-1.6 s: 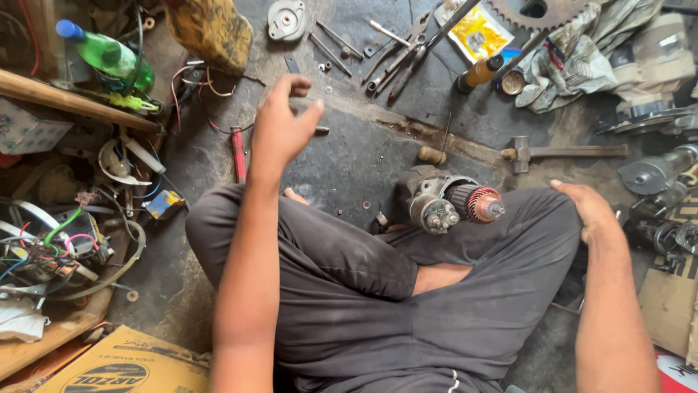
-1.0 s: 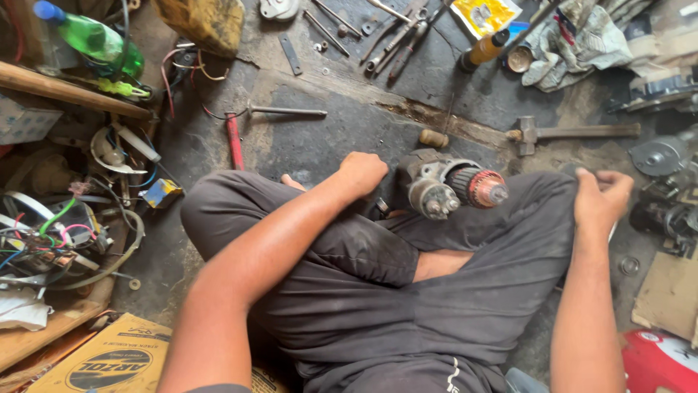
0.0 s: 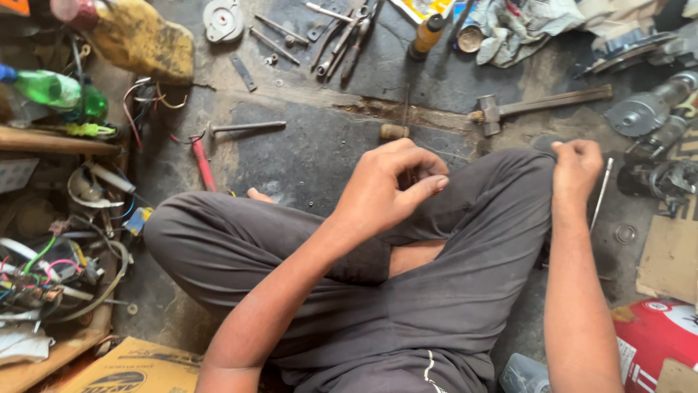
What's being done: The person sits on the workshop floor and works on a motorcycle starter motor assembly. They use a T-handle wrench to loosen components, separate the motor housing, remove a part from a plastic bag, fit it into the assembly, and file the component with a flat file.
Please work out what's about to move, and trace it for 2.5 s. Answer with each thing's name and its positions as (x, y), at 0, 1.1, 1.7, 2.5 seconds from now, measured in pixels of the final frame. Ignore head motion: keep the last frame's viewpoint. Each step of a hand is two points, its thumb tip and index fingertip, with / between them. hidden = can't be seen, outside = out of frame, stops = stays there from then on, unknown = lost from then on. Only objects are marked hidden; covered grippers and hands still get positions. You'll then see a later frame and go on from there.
starter motor assembly with copper armature and solenoid: hidden (406, 180) (418, 169) (285, 43)
left hand: (445, 183)/(442, 170) (396, 211)/(392, 168) (393, 187)/(389, 148) (274, 37)/(260, 18)
right hand: (558, 141)/(567, 143) (402, 203)/(417, 143) (395, 191)/(424, 149) (368, 111)/(377, 78)

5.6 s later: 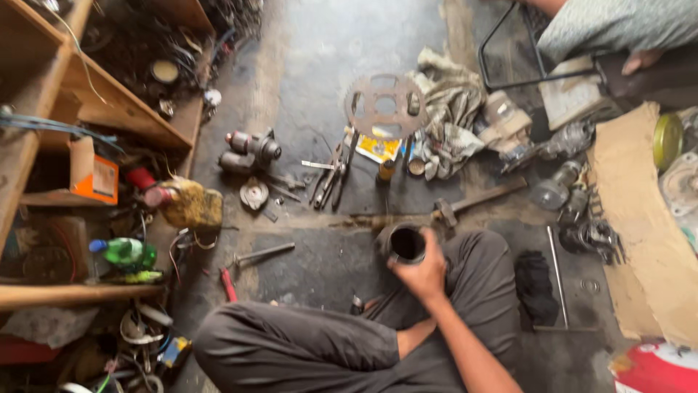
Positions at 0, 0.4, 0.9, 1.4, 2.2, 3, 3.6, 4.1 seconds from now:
hollow grey metal cylinder housing: (402, 246) (456, 191) (464, 190) stops
rusty sprocket stand with legs: (385, 106) (385, 106) (391, 105) (465, 148) (386, 244) stops
cylindrical motor casing with old brush holder: hidden hidden hidden hidden (385, 256) (393, 263) stops
left hand: (180, 60)/(92, 12) (216, 132)/(114, 93) (174, 130)/(40, 91) (227, 165)/(80, 153) (406, 273)/(366, 252) (405, 290)/(379, 238) (408, 298)/(388, 245) (318, 260)/(306, 246)
right hand: (393, 260)/(422, 229) (442, 201)/(482, 176) (366, 109)/(386, 100) (441, 166)/(460, 159) (449, 251)/(453, 247) (414, 260)/(410, 242) (403, 287)/(413, 253) (462, 252)/(459, 244)

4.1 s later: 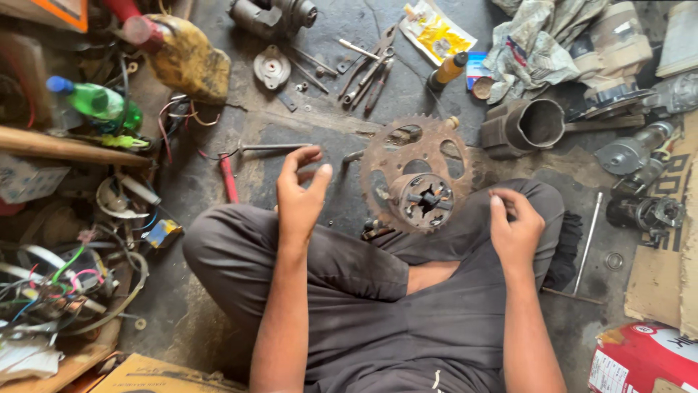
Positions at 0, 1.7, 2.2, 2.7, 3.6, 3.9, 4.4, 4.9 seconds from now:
left hand: (327, 168)/(315, 147) (121, 67)/(118, 61) unknown

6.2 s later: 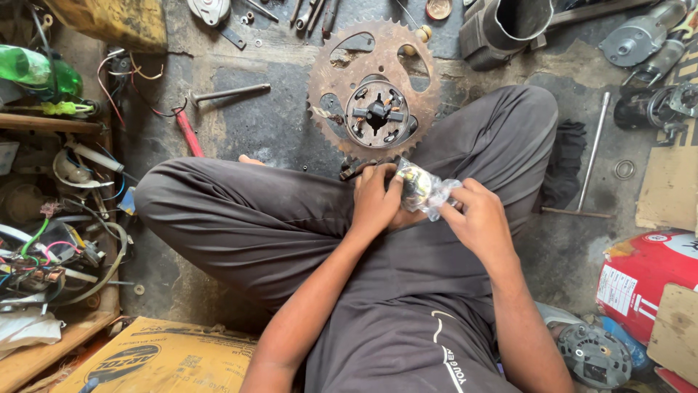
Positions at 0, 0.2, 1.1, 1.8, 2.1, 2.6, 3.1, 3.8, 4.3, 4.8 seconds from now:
small clear plastic bag: (423, 190) (419, 190) (443, 194) (154, 140) (186, 97) stops
round yellow-green brush holder plate: (413, 186) (410, 190) (434, 196) (497, 178) (453, 211) (440, 236) (437, 221) (422, 217) (416, 205) (413, 201)
left hand: (398, 180)/(393, 167) (397, 177)/(393, 170) (397, 185)/(401, 176) (120, 169)/(64, 157) (373, 219)/(375, 192) (405, 216)/(413, 197) (408, 213)/(412, 197) (422, 265)/(423, 180) (428, 239)/(411, 171) (427, 230)/(407, 170)
right hand: (442, 202)/(444, 192) (432, 198)/(440, 190) (459, 199)/(455, 191) (528, 187)/(520, 180) (486, 200)/(477, 198) (454, 218)/(448, 218) (447, 207)/(442, 208) (445, 200)/(436, 198) (440, 213)/(443, 192) (437, 225)/(445, 218)

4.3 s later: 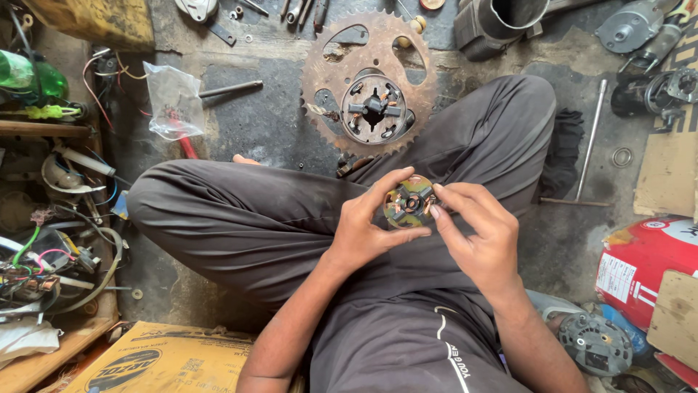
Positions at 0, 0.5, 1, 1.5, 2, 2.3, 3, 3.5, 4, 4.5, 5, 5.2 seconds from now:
cylindrical motor casing with old brush holder: (373, 107) (373, 107) (373, 107) (373, 107) (373, 107) (376, 102) (379, 115) (381, 116) (383, 106) stops
round yellow-green brush holder plate: (411, 203) (409, 199) (434, 199) (574, 146) (561, 146) hidden hidden hidden (556, 142) stops
small round red-sided tin: (432, 2) (432, 2) (432, 2) (432, 2) (432, 2) (432, 2) (432, 2) (432, 2) outside (413, 184) (397, 183) (397, 183)
left hand: (425, 235)/(406, 167) (424, 226)/(402, 166) (446, 225)/(425, 165) (441, 216)/(437, 175) (360, 150)/(322, 79) (372, 151)/(374, 64) (401, 145)/(348, 91) (386, 148)/(358, 79) (380, 141)/(355, 66) (385, 186)/(418, 165) (377, 158)/(428, 176) (375, 153)/(429, 179)
right hand: (436, 208)/(439, 188) (434, 221)/(442, 213) (417, 227)/(459, 160) (537, 155)/(600, 127) (546, 148)/(586, 126) (559, 119)/(577, 101) (521, 101)/(539, 82) (445, 3)/outside outside (413, 203)/(421, 140) outside outside

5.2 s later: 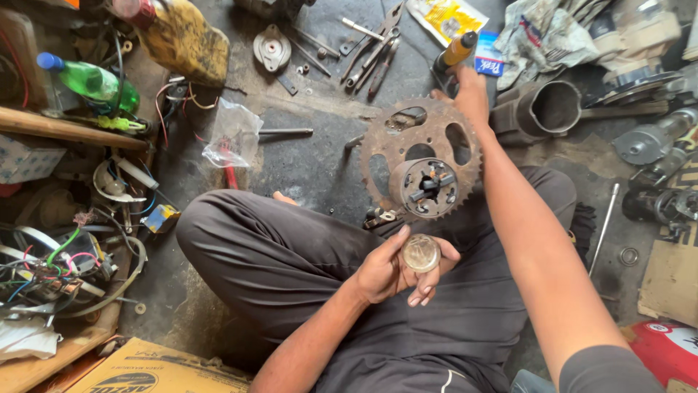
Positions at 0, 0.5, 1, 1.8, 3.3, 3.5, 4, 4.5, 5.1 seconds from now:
small round red-sided tin: (420, 253) (413, 254) (433, 244) (425, 244) (465, 254) (459, 255) (440, 258) (436, 259) (435, 251)
thin metal tool with wooden handle: (465, 119) (485, 145) (491, 281) (476, 293) (473, 282) (463, 287) (442, 287) (431, 280) (440, 288)
dark piece of sandpaper: hidden hidden hidden hidden (623, 278) (531, 271) (537, 317) (479, 329) (498, 288)
left hand: (404, 222)/(452, 256) (397, 220)/(437, 264) (412, 235)/(445, 222) (406, 227)/(440, 227) (453, 235)/(467, 242) (446, 237)/(463, 246) (433, 240)/(443, 244) (436, 261)/(432, 241) (437, 250)/(436, 239)
right hand: (435, 88)/(448, 65) (483, 115)/(487, 109) (475, 267)/(473, 252) (461, 259)/(460, 246) (621, 296)/(640, 287) (504, 313)/(510, 299) (543, 326)/(544, 313) (489, 323)/(495, 324) (520, 337)/(523, 295)

